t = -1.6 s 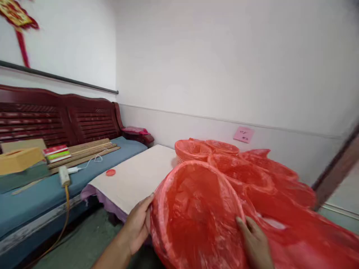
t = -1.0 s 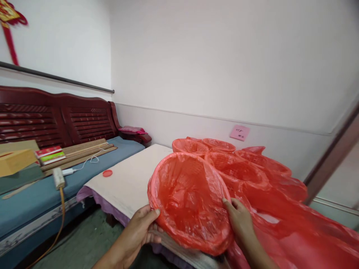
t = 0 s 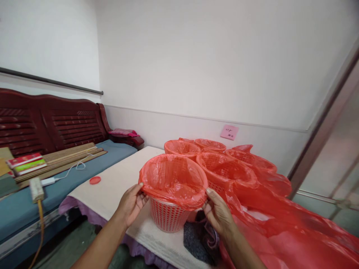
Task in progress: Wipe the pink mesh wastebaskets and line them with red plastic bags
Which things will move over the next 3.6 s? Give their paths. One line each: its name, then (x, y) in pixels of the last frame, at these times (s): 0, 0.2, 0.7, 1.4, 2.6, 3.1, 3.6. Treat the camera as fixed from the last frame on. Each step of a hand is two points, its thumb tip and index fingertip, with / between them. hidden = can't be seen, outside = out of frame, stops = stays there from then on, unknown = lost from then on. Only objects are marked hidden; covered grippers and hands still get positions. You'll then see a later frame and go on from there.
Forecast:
left hand: (144, 184)/(145, 183) (147, 181)/(148, 179) (148, 179)/(150, 179) (145, 174)/(147, 182) (145, 179)/(147, 182) (156, 196)/(155, 193) unknown
right hand: (206, 189)/(204, 188) (205, 188)/(206, 190) (212, 188)/(210, 186) (199, 191)/(196, 191) stops

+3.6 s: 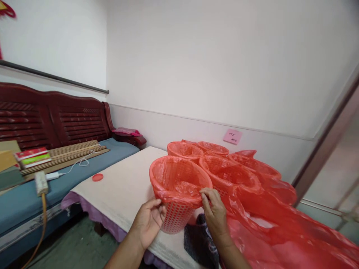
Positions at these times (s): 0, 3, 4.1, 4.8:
pink mesh wastebasket with red liner: (179, 193) (178, 217) (177, 208) (177, 203)
right hand: (203, 195)/(200, 194) (215, 202)/(210, 199) (217, 203)/(215, 206) (211, 201)/(210, 204)

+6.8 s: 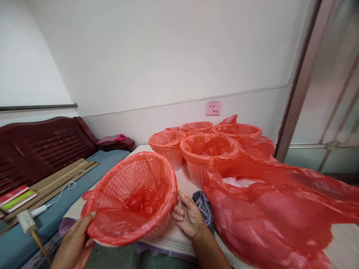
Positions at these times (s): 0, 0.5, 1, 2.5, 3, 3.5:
pink mesh wastebasket with red liner: (134, 199) (137, 196) (139, 195) (142, 194) (143, 195) (145, 194)
left hand: (101, 210)/(97, 216) (103, 206)/(102, 207) (105, 200)/(108, 195) (115, 212)/(114, 207) (123, 218)/(120, 215) (136, 220)/(126, 210)
right hand: (180, 194)/(176, 192) (171, 203)/(168, 203) (171, 198)/(170, 203) (171, 195)/(170, 200) (169, 198)/(171, 204) (169, 202)/(172, 201)

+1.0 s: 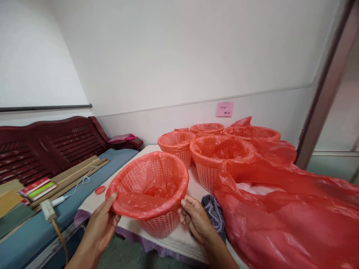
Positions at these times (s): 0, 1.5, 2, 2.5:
left hand: (118, 196)/(121, 191) (127, 209)/(126, 203) (134, 215)/(131, 212) (146, 218)/(136, 207)

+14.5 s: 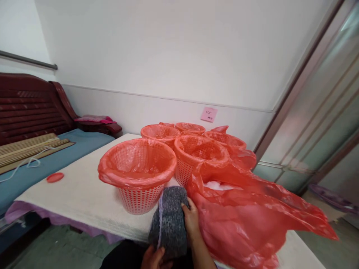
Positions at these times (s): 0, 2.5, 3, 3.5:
dark gray cloth with purple trim: (169, 222) (167, 213) (168, 209) (167, 209)
right hand: (182, 202)/(181, 196) (179, 208)/(178, 207) stops

